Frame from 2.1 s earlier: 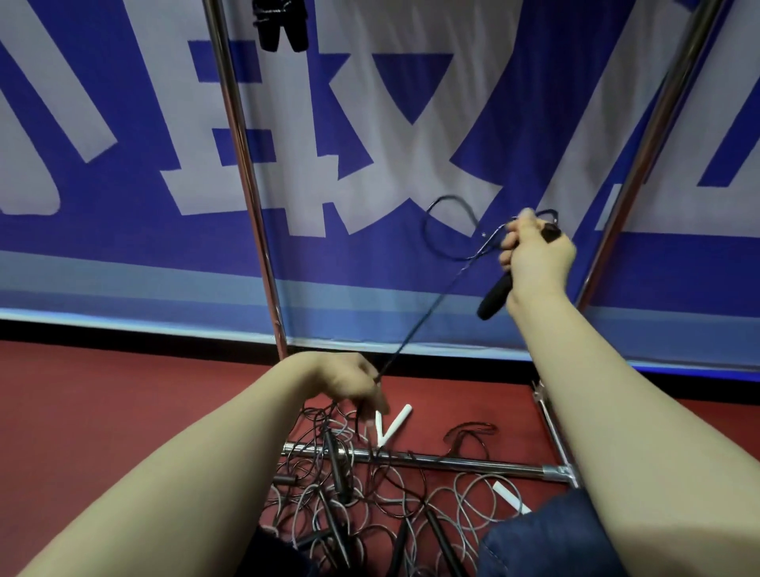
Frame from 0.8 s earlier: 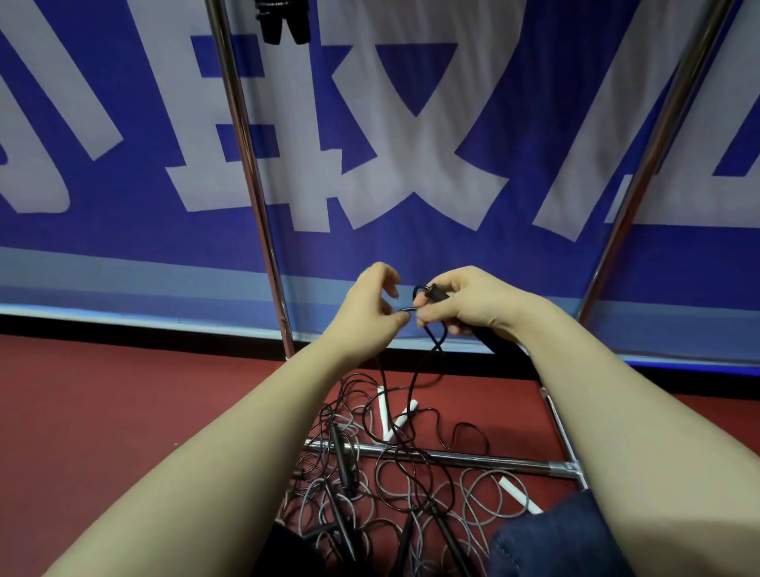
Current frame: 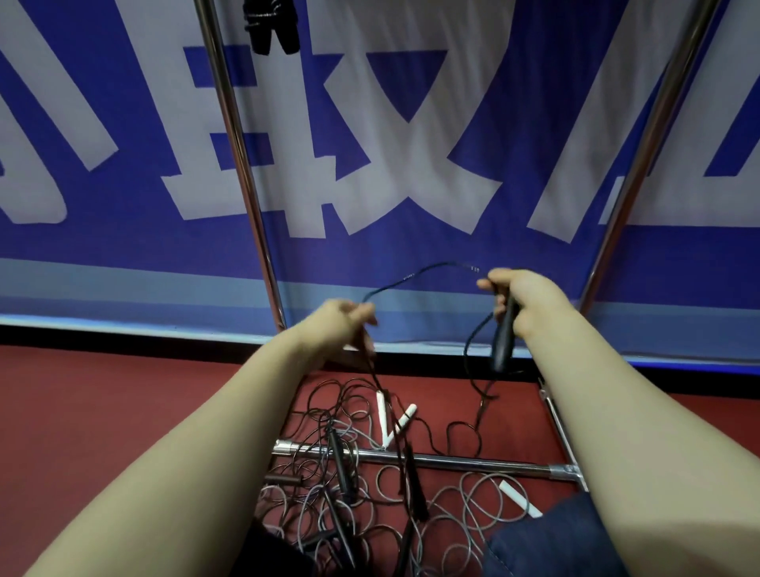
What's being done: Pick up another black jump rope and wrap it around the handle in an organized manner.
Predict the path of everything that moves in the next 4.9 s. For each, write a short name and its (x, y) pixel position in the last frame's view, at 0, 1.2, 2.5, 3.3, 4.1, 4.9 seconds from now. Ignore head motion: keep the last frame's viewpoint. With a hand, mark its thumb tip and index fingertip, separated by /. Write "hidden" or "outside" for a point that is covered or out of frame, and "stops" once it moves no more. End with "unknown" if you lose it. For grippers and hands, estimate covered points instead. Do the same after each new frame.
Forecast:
black jump rope: (505, 333) (461, 270) (453, 341) (472, 297) (443, 335) (480, 319)
left hand: (371, 303)/(377, 326) (412, 372)/(402, 390) (383, 300)/(380, 293) (352, 388)/(350, 406) (378, 317)/(377, 296) (299, 288)/(299, 294)
right hand: (489, 278)/(491, 275) (464, 167)/(457, 193) (393, 306)/(399, 301) (467, 223)/(481, 227) (381, 315)/(379, 304) (468, 239)/(464, 254)

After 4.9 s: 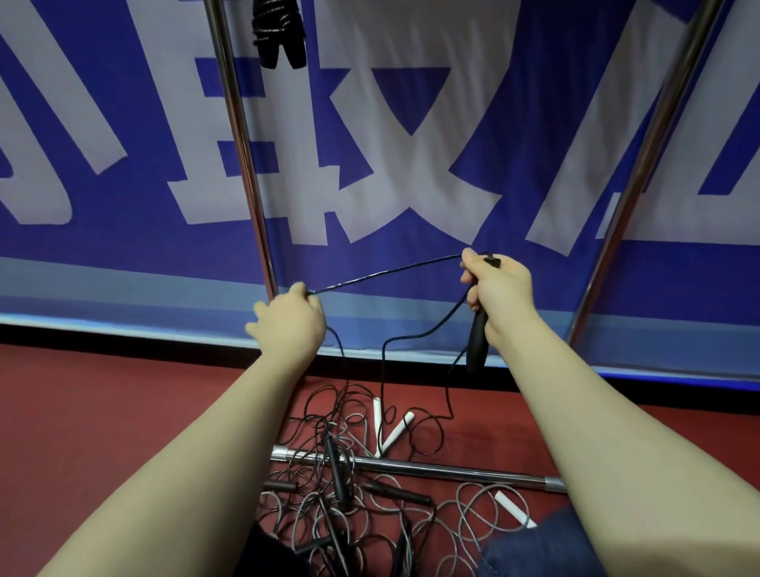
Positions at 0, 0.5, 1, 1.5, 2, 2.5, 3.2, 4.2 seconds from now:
black jump rope: (479, 328) (472, 345) (448, 331) (521, 365) (415, 336) (467, 297) (453, 355) (461, 345)
left hand: (301, 295)/(301, 300) (359, 267)/(357, 286) (366, 257)/(365, 284) (361, 322)/(350, 347) (360, 291)/(351, 289) (381, 402)/(367, 413) (376, 269)/(377, 299) (405, 328)/(397, 339)
right hand: (467, 250)/(464, 265) (447, 287)/(445, 286) (400, 282)/(405, 288) (510, 305)/(508, 302) (385, 327)/(393, 332) (507, 223)/(498, 236) (383, 328)/(390, 330) (399, 288)/(402, 307)

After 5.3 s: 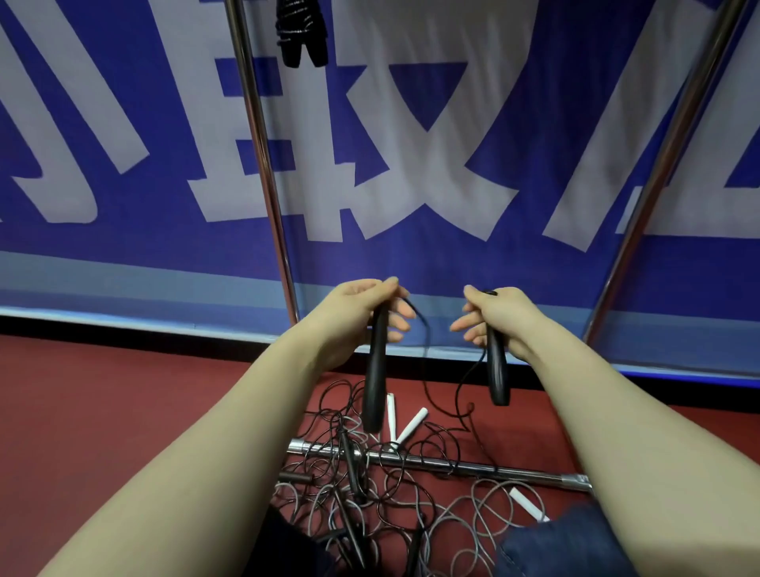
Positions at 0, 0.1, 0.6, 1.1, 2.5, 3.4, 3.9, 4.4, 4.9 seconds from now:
black jump rope: (495, 351) (470, 355) (450, 366) (469, 359) (427, 285) (473, 247) (453, 247) (460, 246) (444, 242)
left hand: (397, 279)/(408, 298) (382, 270)/(400, 289) (407, 286)/(379, 299) (425, 303)/(409, 349) (395, 251)/(400, 270) (430, 270)/(420, 298) (453, 311)/(436, 315) (452, 315)/(441, 255) (432, 290)/(428, 273)
right hand: (463, 286)/(465, 308) (437, 287)/(441, 315) (389, 355)/(411, 352) (423, 375)/(432, 360) (404, 302)/(425, 300) (436, 228)/(455, 254) (408, 237)/(444, 260) (435, 233)/(437, 249) (418, 231)/(396, 241)

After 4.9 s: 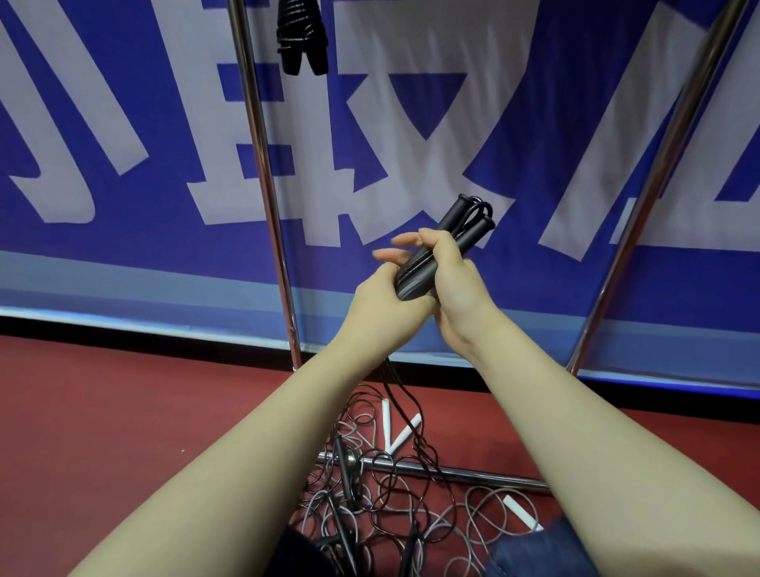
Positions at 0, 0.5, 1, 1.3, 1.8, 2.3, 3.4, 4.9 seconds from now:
black jump rope: (442, 250) (420, 266) (415, 334) (404, 342) (405, 316) (421, 276) (425, 255) (409, 390)
left hand: (430, 297)/(426, 280) (397, 290)/(382, 281) (407, 334)/(400, 317) (400, 338)/(391, 323) (398, 330)/(414, 287) (391, 249)/(382, 292) (393, 253)/(413, 254) (395, 359)/(393, 359)
right hand: (416, 239)/(394, 248) (413, 238)/(399, 261) (411, 347)/(417, 327) (397, 350)/(416, 339) (414, 329)/(423, 323) (430, 299)/(438, 295) (423, 281)/(432, 277) (422, 392)/(428, 390)

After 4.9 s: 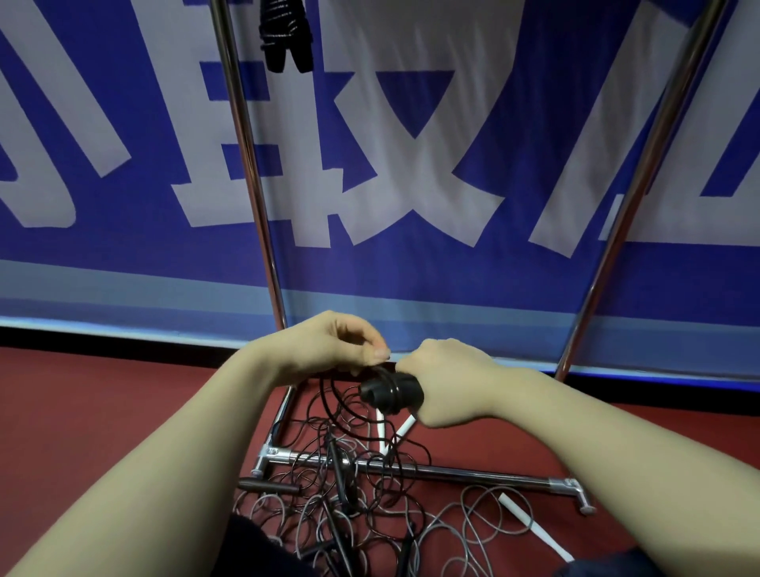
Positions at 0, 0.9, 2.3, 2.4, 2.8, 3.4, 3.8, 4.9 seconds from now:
black jump rope: (401, 391) (443, 277) (425, 281) (424, 282) (418, 281) (413, 293) (413, 276) (430, 284)
left hand: (387, 360)/(385, 361) (410, 280)/(419, 277) (417, 251)/(414, 301) (414, 254)/(412, 302) (409, 260)/(415, 296) (386, 252)/(396, 288) (376, 242)/(387, 268) (389, 287)/(396, 301)
right hand: (415, 393)/(421, 391) (409, 309)/(435, 305) (415, 294)/(423, 304) (418, 297)/(429, 304) (429, 296)/(437, 290) (382, 323)/(392, 296) (381, 300)/(415, 296) (413, 314)/(426, 302)

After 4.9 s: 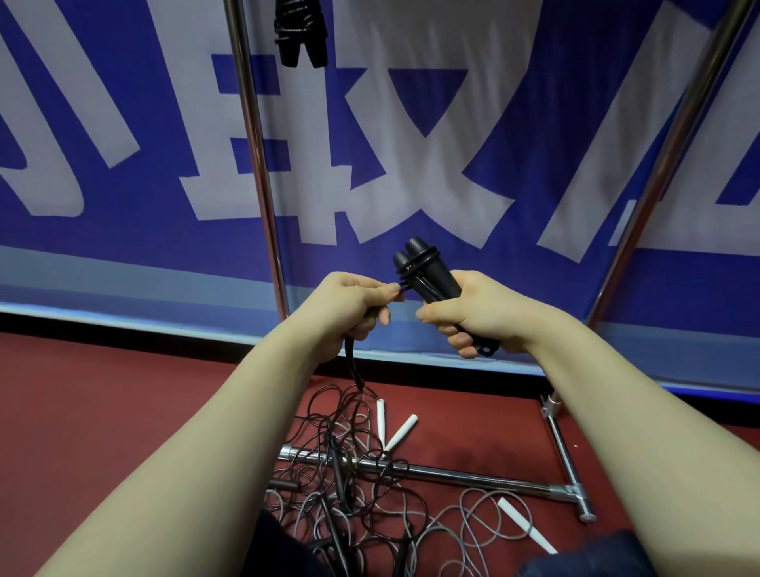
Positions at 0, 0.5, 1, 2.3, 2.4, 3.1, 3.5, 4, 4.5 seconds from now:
black jump rope: (437, 285) (417, 285) (407, 282) (409, 282) (412, 283) (404, 285) (405, 291) (417, 275) (412, 276)
left hand: (395, 287)/(402, 301) (410, 256)/(409, 297) (403, 262)/(402, 296) (378, 247)/(388, 231) (384, 246)/(395, 235) (355, 223)/(378, 242) (392, 247)/(405, 265) (392, 235)/(398, 278) (383, 275)/(374, 288)
right hand: (419, 315)/(433, 304) (428, 302)/(432, 294) (426, 301)/(427, 283) (382, 304)/(416, 320) (386, 306)/(420, 323) (389, 323)/(418, 318) (392, 334)/(413, 326) (395, 306)/(411, 306) (408, 321)/(448, 315)

